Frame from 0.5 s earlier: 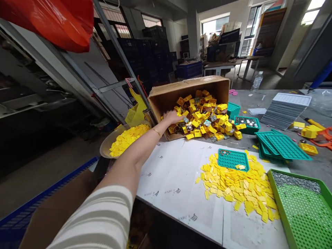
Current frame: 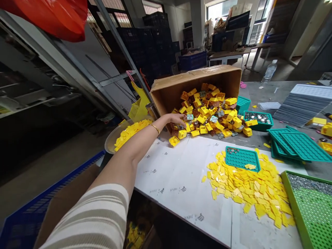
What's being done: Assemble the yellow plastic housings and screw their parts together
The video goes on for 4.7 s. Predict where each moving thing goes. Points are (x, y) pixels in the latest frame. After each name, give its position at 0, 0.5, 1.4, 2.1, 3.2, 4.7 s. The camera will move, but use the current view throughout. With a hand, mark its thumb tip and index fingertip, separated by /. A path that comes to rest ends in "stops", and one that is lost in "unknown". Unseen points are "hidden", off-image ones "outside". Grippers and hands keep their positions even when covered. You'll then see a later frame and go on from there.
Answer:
yellow plastic housing: hidden hidden hidden hidden (227, 220) (235, 219)
small circuit board: hidden hidden hidden hidden (232, 210) (240, 203)
small round black speaker: hidden hidden hidden hidden (254, 222) (239, 226)
bunch of yellow housings with wired boards: (178, 137) (192, 155) (174, 162) (178, 164) (184, 165) (184, 165)
left hand: (186, 127)/(186, 122) (182, 171)/(189, 170) (200, 159)/(207, 159) (190, 168)/(188, 156) (233, 224)/(231, 216) (237, 214)/(239, 209)

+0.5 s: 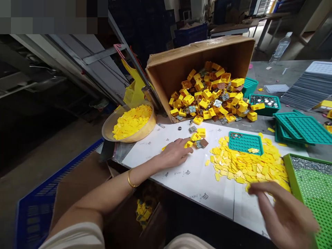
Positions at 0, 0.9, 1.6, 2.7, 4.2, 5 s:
yellow plastic housing: hidden hidden hidden (229, 198) (237, 197) (237, 210)
small circuit board: hidden hidden hidden (235, 189) (243, 183) (248, 190)
small round black speaker: hidden hidden hidden (254, 198) (241, 202) (238, 216)
bunch of yellow housings with wired boards: (196, 140) (177, 147) (181, 149) (185, 149) stops
left hand: (185, 156)/(191, 154) (204, 144)/(211, 144) (193, 152)/(191, 141) (236, 201)/(233, 194) (240, 193)/(241, 188) (250, 209)/(244, 208)
right hand: (253, 193)/(250, 188) (210, 143)/(207, 136) (204, 143)/(198, 142) (249, 207)/(247, 193) (242, 205)/(245, 207) (248, 194)/(243, 179)

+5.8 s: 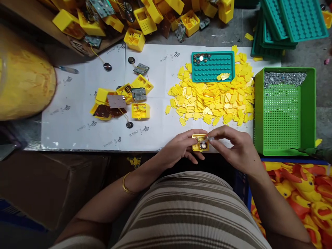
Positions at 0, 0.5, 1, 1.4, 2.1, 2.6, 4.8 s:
grey electric screwdriver: hidden (311, 153) (311, 153) (311, 153) hidden hidden outside
yellow plastic housing: (200, 143) (200, 142) (201, 142) (201, 142) (199, 137) (198, 137) (217, 135)
small circuit board: (207, 139) (204, 144) (201, 149) (201, 146) (197, 140) (196, 140) (218, 135)
left hand: (202, 141)/(208, 134) (205, 143)/(207, 134) (201, 144)/(208, 135) (203, 150)/(208, 133) (201, 144)/(204, 129) (197, 138)/(204, 126) (224, 135)/(219, 128)
right hand: (211, 142)/(208, 138) (210, 159)/(198, 155) (209, 152)/(204, 146) (208, 147)/(203, 144) (205, 147)/(198, 143) (206, 142)/(199, 135) outside/(331, 134)

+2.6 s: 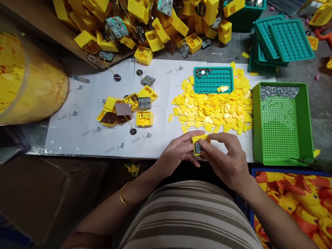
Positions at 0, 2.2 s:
yellow plastic housing: (200, 145) (218, 143)
small circuit board: (198, 147) (219, 143)
left hand: (198, 146)/(205, 134) (224, 144)/(220, 136)
right hand: (207, 150)/(201, 143) outside/(326, 145)

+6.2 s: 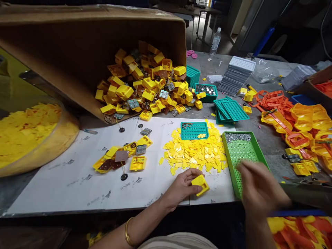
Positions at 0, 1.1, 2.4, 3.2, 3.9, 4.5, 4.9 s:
yellow plastic housing: (200, 185) (184, 178) (174, 158) (177, 166) (174, 162) stops
left hand: (205, 190)/(201, 176) (188, 183)/(188, 171) (174, 156)/(174, 151) (177, 164)/(178, 157) (172, 160)/(174, 153) (175, 159)/(179, 153) (174, 158)/(178, 153)
right hand: (217, 153)/(214, 147) (185, 128)/(184, 127) (178, 157)/(177, 158) (182, 161)/(180, 157) (191, 127)/(190, 127) (180, 160)/(181, 160) (180, 159)/(180, 160)

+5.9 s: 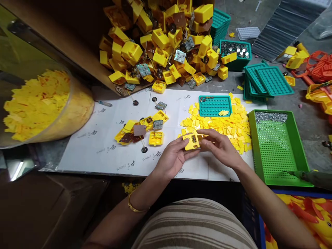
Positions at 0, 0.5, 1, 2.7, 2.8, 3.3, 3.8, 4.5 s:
grey electric screwdriver: (318, 180) (318, 180) (318, 180) hidden outside outside outside outside
yellow plastic housing: (191, 141) (193, 149) (195, 151) (215, 154) (223, 157) (235, 162) stops
flat yellow battery cover: hidden hidden hidden (217, 151) (224, 153) (236, 158) stops
left hand: (191, 140)/(195, 134) (194, 148)/(193, 138) (197, 153)/(193, 141) (221, 150)/(218, 146) (227, 154)/(225, 150) (243, 160)/(238, 158) (242, 159)/(236, 155) (243, 159)/(239, 157)
right hand: (199, 144)/(195, 134) (205, 149)/(201, 137) (213, 130)/(211, 132) unknown

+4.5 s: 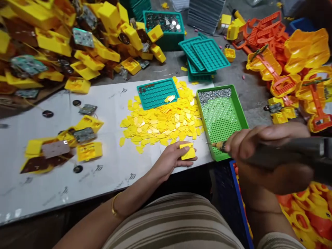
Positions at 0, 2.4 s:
left hand: (191, 147)/(191, 145) outside/(51, 142)
right hand: (308, 158)/(282, 132) (152, 162)/(145, 157)

